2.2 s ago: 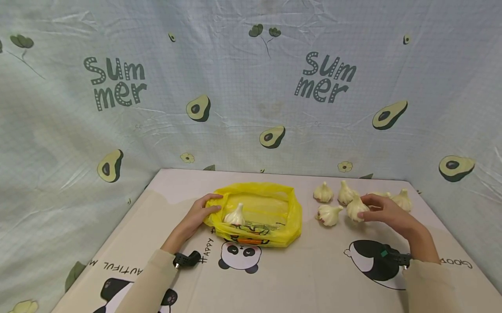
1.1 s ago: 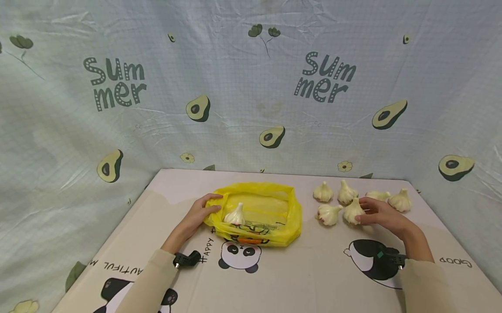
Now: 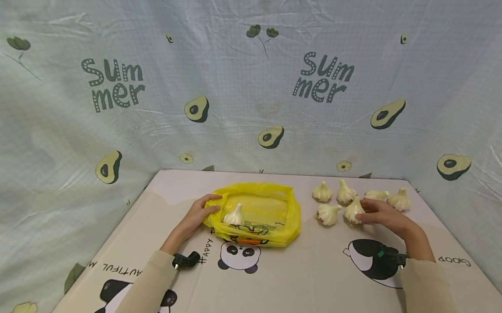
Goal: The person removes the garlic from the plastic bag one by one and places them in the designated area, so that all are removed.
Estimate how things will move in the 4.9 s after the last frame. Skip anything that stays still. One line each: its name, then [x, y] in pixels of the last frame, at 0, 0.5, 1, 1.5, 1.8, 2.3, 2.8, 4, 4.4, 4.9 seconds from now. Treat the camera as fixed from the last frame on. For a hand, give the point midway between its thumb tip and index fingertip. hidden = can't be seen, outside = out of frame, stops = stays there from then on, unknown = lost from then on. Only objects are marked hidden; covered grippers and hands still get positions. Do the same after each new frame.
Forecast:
right hand: [353, 209] [351, 209] [351, 209] [351, 208] [353, 206] [355, 199] [354, 191] [329, 188] [305, 186] [276, 186]

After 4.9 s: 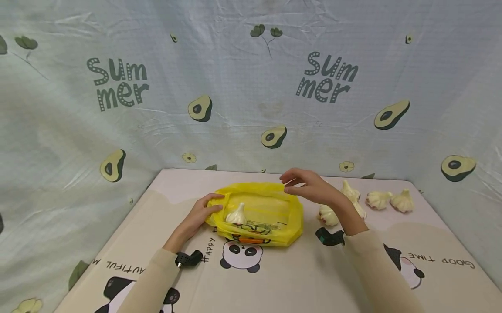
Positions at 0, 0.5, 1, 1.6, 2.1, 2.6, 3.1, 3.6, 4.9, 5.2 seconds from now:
white garlic bulb: [236, 216] [236, 216] [236, 216] [236, 216] [236, 215] [237, 214] [244, 203] [255, 198] [279, 198] [286, 200]
right hand: [279, 186] [257, 194] [244, 204] [239, 212] [235, 215] [234, 210] [236, 196] [246, 192] [271, 192] [278, 193]

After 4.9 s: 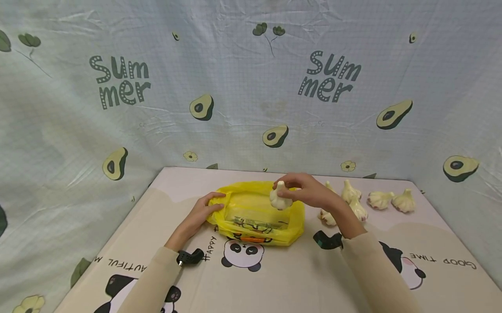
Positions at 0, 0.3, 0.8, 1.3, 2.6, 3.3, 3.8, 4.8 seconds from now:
white garlic bulb: [281, 197] [287, 199] [302, 204] [316, 206] [346, 200] [355, 201] [362, 200] [384, 202]
right hand: [272, 192] [280, 193] [295, 199] [308, 201] [338, 195] [350, 196] [358, 195] [381, 198]

